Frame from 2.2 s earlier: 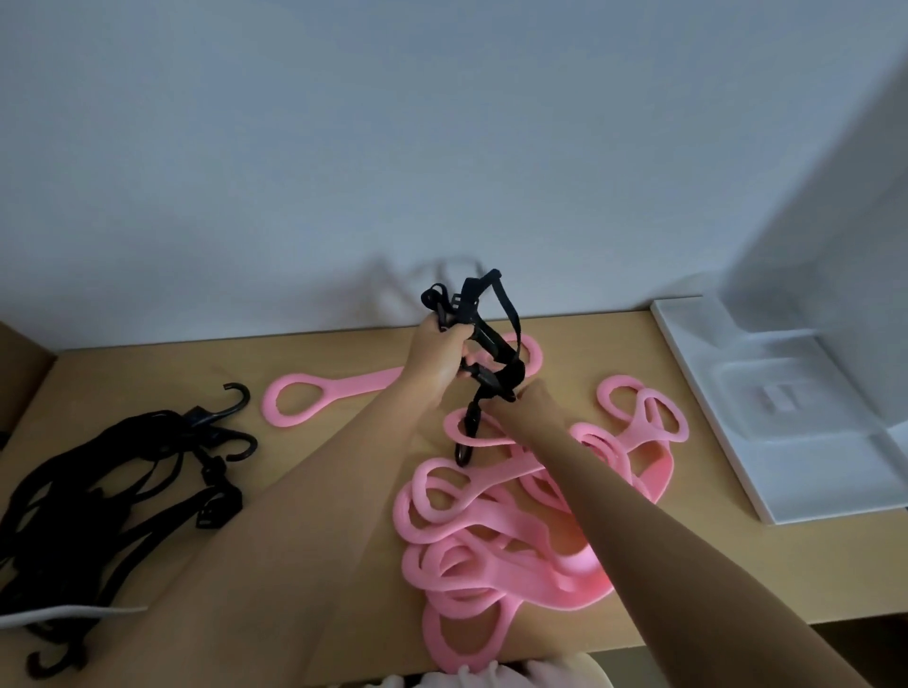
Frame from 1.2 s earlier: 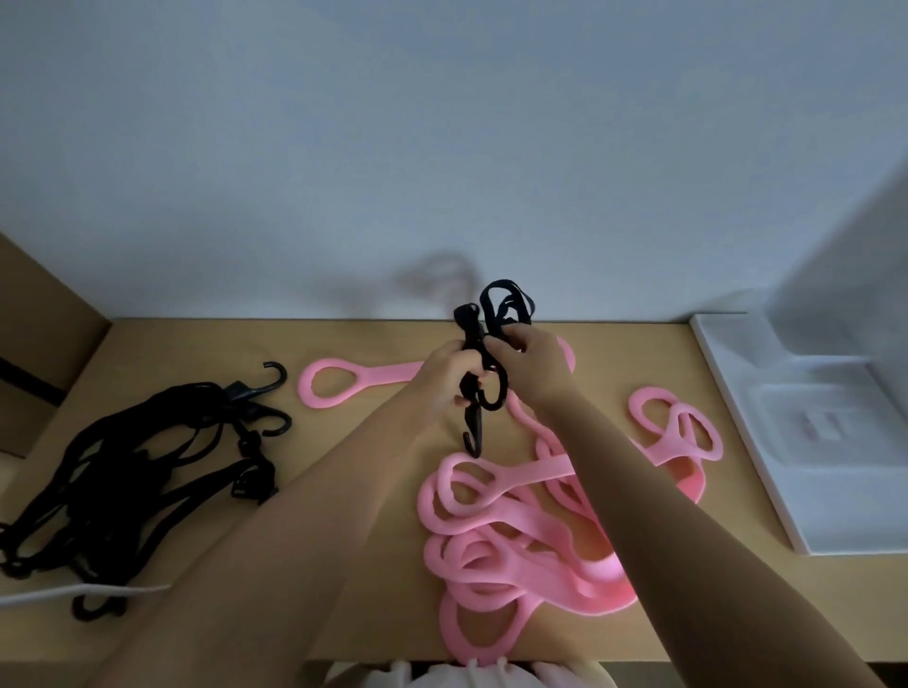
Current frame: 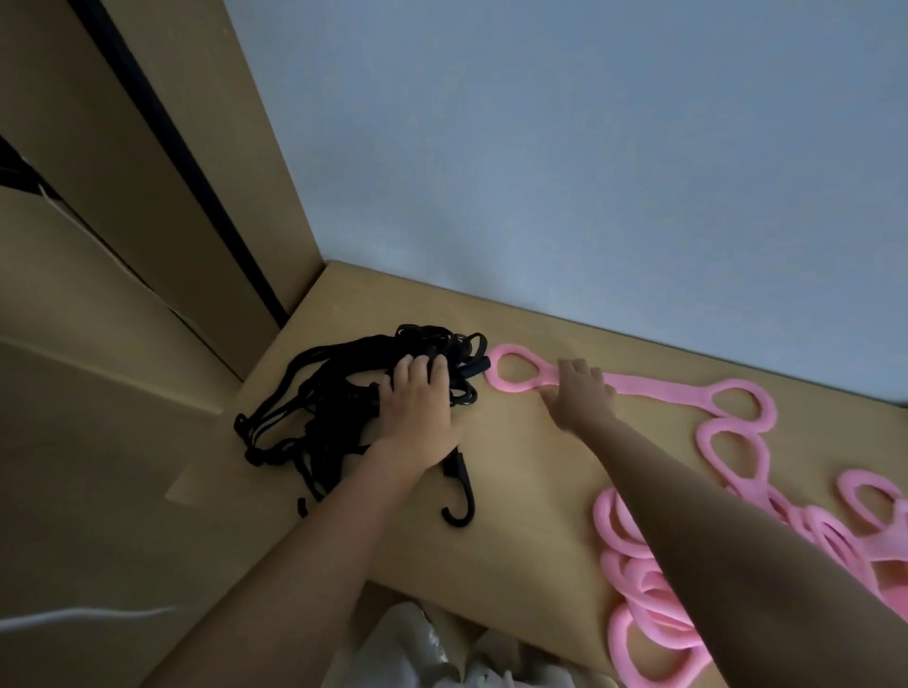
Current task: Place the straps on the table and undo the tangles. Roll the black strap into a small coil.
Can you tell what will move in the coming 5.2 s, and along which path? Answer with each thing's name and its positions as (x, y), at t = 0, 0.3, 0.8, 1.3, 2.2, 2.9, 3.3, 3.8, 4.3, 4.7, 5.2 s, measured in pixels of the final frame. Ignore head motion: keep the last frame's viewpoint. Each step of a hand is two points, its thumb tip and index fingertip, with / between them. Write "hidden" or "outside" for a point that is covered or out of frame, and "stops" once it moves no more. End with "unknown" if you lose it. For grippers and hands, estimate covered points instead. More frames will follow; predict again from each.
black strap with hooks: (440, 357) (453, 379) stops
pink band with loop handles: (624, 384) (643, 395) (779, 402) outside (868, 577) hidden hidden hidden hidden hidden hidden
black strap with hooks: (451, 465) (451, 465) (451, 465) (451, 465) (451, 465) (411, 436) (401, 379) (409, 360) (439, 356) (443, 351) (446, 305)
left hand: (455, 402)/(438, 346) (506, 404)/(507, 363) (687, 483)/(687, 405) (717, 532)/(715, 509) (637, 518)/(626, 477) (400, 423)/(403, 401) (387, 362)/(394, 379) (472, 363)/(480, 342) (504, 351)/(499, 334) (500, 261)/(521, 250) (503, 215)/(505, 203)
right hand: (543, 385)/(560, 364) (565, 376)/(575, 378) (791, 362)/(797, 387) outside (671, 508)/(674, 481) (445, 459)/(461, 447) (477, 363)/(477, 363) (486, 277)/(467, 308) (536, 280)/(543, 319) (536, 272)/(528, 290) (565, 253)/(536, 279)

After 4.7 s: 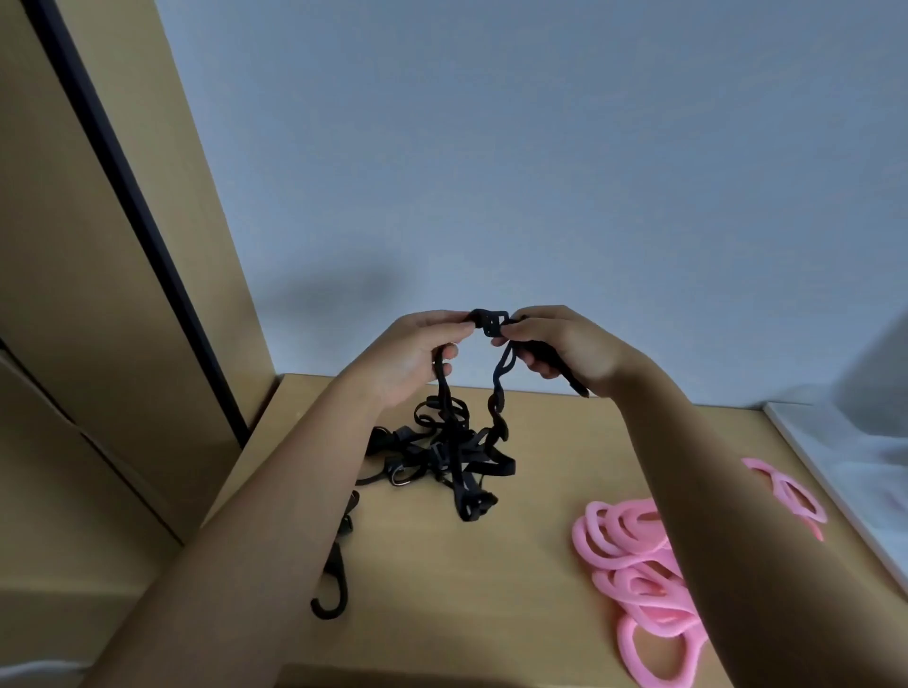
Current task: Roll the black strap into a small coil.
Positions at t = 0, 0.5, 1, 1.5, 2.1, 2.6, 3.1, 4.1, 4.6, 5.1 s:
black strap with hooks: (465, 383) (461, 353) (461, 374) (452, 373) (510, 383) (480, 403) (498, 379) (432, 329) (460, 328) (471, 354)
left hand: (472, 332)/(486, 322) (468, 301)/(469, 293) (476, 342)/(477, 310) (467, 325)/(452, 329) (534, 350)/(538, 341) (490, 287)/(505, 296) (484, 316)/(507, 372) (384, 304)/(387, 285) (371, 320)/(382, 329) (453, 322)/(448, 352)
right hand: (504, 330)/(497, 348) (520, 316)/(502, 338) (513, 290)/(507, 329) (522, 315)/(520, 305) (496, 299)/(507, 302) (512, 283)/(513, 325) (479, 290)/(481, 323) (496, 358)/(492, 373) (547, 313)/(536, 346) (492, 296)/(495, 319)

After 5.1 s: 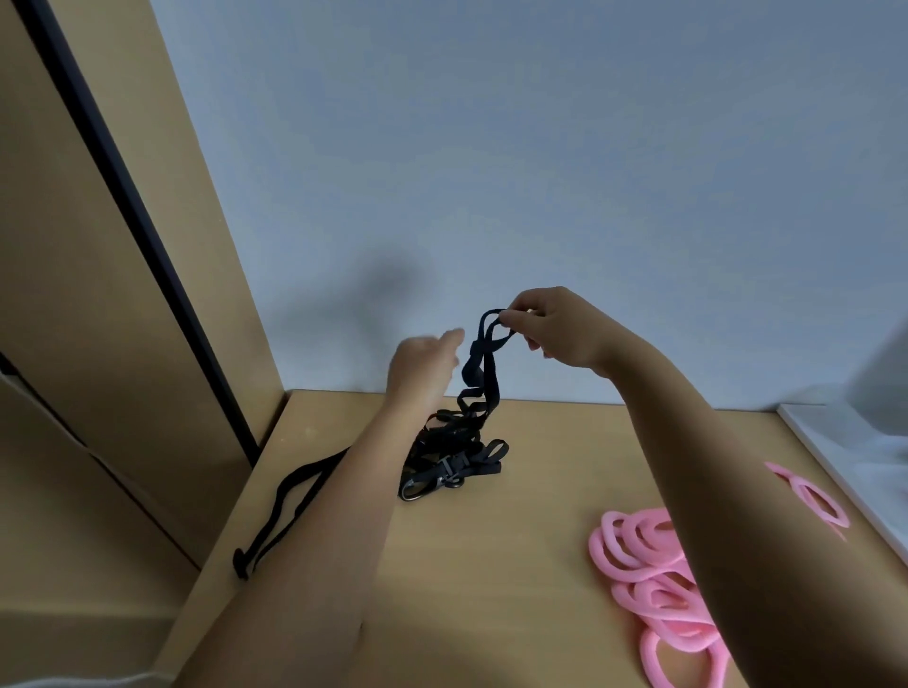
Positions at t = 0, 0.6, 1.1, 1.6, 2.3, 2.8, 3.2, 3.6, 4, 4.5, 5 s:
black strap with hooks: (482, 369) (470, 298) (467, 294) (451, 280) (483, 330) (444, 402) (435, 392) (468, 328) (497, 315) (462, 331) (480, 355)
left hand: (462, 336)/(458, 366) (491, 307)/(476, 318) (498, 294)/(496, 285) (439, 275)/(456, 278) (483, 273)/(511, 272) (396, 400)/(401, 405) (395, 345)/(418, 349) (461, 269)/(488, 269) (493, 262)/(527, 256) (461, 255)/(487, 235) (417, 363)/(414, 325)
right hand: (501, 310)/(504, 332) (586, 269)/(585, 284) (552, 348)/(535, 378) (548, 350)/(538, 381) (441, 389)/(442, 392) (442, 424)/(428, 423) (431, 436)/(426, 438) (434, 404)/(448, 372) (454, 357)/(469, 323) (422, 380)/(439, 357) (510, 388)/(502, 392)

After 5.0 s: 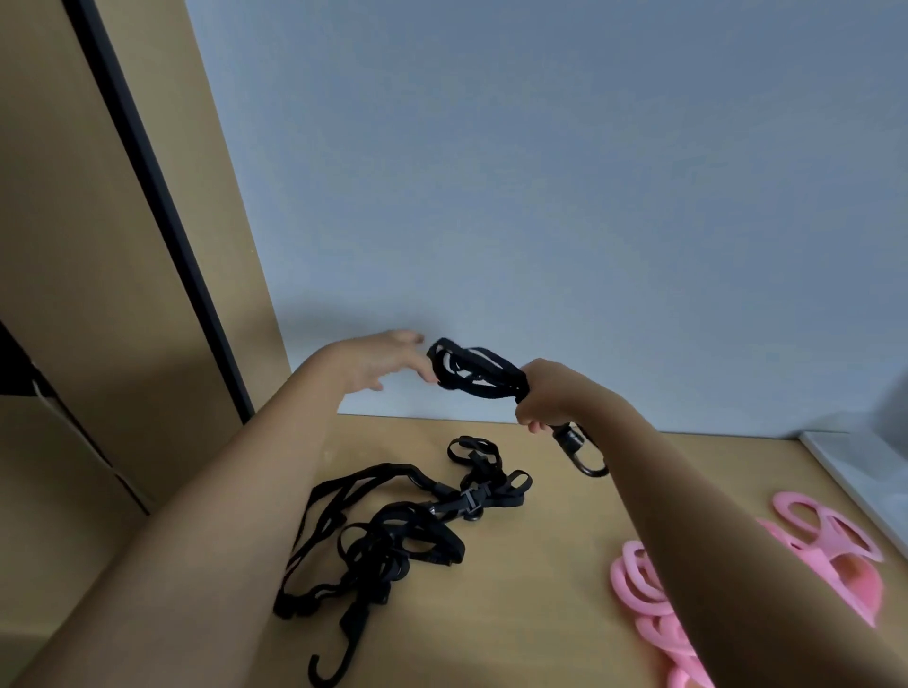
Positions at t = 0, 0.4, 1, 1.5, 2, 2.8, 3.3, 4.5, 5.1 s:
black strap with hooks: (499, 380) (492, 389) (494, 378) (490, 385) (488, 388) (489, 414) (488, 404) (470, 389) (482, 411)
left hand: (439, 388)/(434, 350) (497, 408)/(490, 397) (454, 355)/(451, 353) (441, 337)/(449, 337) (502, 436)/(466, 436) (512, 413)/(501, 428) (521, 374)/(523, 390) (505, 372)/(490, 373) (509, 376)/(513, 384)
right hand: (530, 413)/(521, 416) (508, 416)/(502, 412) (487, 422)/(485, 409) (472, 419)/(488, 421) (497, 397)/(498, 401) (497, 409)/(486, 428) (509, 335)/(456, 381) (475, 393)/(483, 419) (467, 406)/(468, 421)

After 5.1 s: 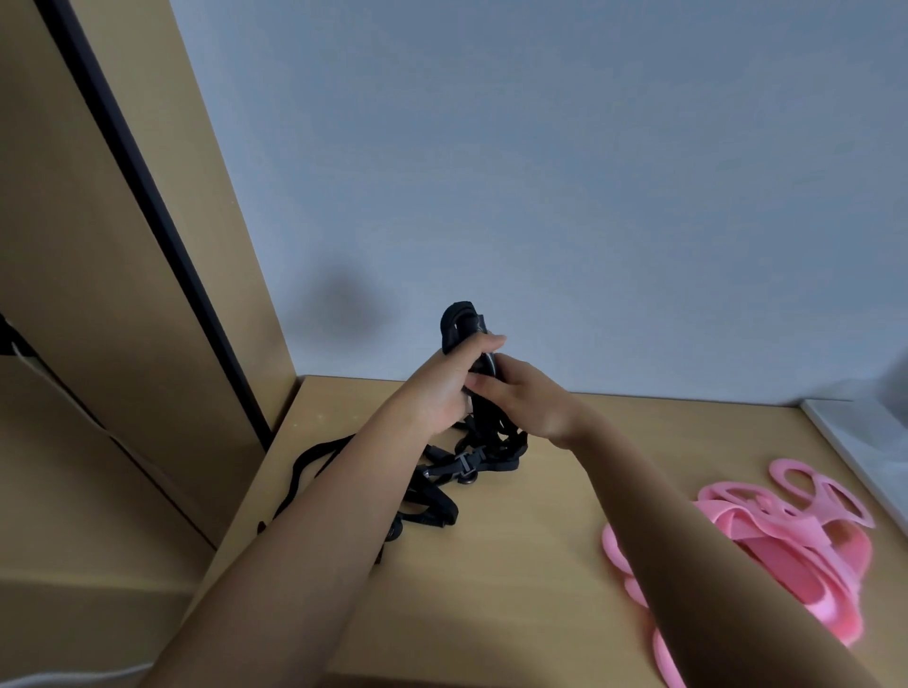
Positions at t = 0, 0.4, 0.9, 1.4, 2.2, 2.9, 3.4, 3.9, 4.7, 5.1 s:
black strap with hooks: (477, 376) (495, 389) (484, 395) (490, 367) (506, 388) (501, 387) (483, 379) (525, 390) (528, 389) (475, 424)
left hand: (506, 340)/(510, 349) (495, 372)/(454, 293) (468, 396)/(473, 381) (467, 374)/(459, 361) (462, 412)/(456, 389) (480, 416)/(474, 401) (446, 390)/(446, 377) (518, 407)/(511, 417) (546, 416)/(541, 423) (485, 424)/(478, 424)
right hand: (461, 370)/(462, 386) (479, 395)/(495, 409) (468, 402)/(484, 412) (524, 345)/(521, 364) (519, 367)/(523, 371) (571, 338)/(567, 373) (491, 416)/(497, 422) (494, 374)/(526, 396) (536, 357)/(533, 373) (508, 428)/(525, 436)

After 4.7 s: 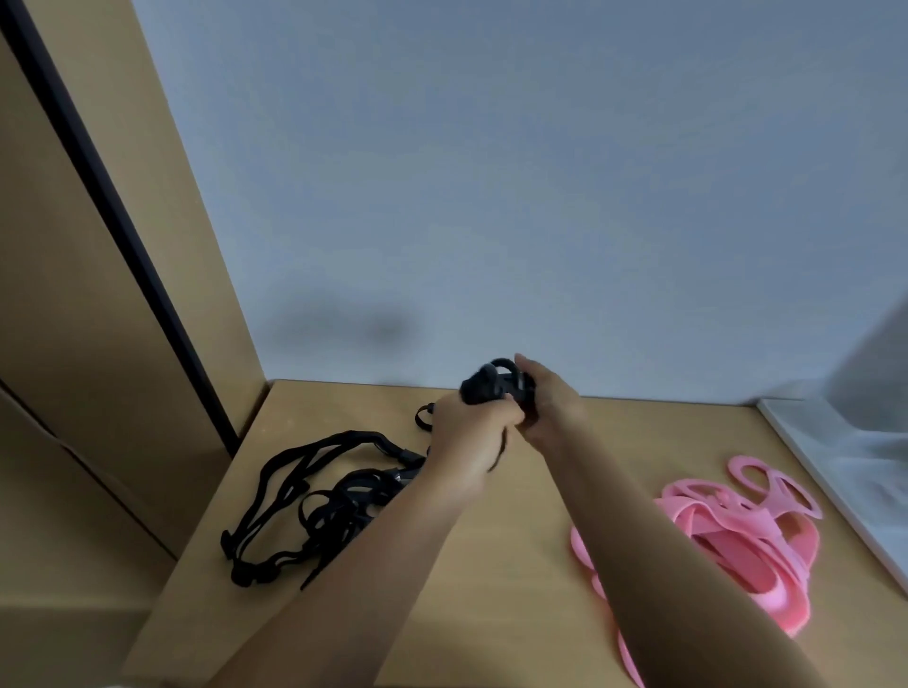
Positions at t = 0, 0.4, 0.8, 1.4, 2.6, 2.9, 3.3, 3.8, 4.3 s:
black strap with hooks: (497, 390) (445, 425) (475, 406) (499, 413) (486, 419) (477, 414) (465, 423) (477, 413) (488, 407)
left hand: (513, 416)/(508, 422) (455, 425)/(447, 425) (463, 424)/(446, 390) (484, 404)/(466, 355) (489, 430)/(464, 432) (490, 423)/(466, 413) (489, 410)/(462, 428) (496, 392)/(467, 413) (487, 367)/(482, 409)
right hand: (506, 358)/(503, 374) (477, 428)/(494, 436) (480, 434)/(490, 448) (488, 456)/(502, 473) (495, 379)/(515, 394) (491, 373)/(490, 401) (472, 394)/(463, 413) (494, 382)/(489, 418) (500, 368)/(484, 404)

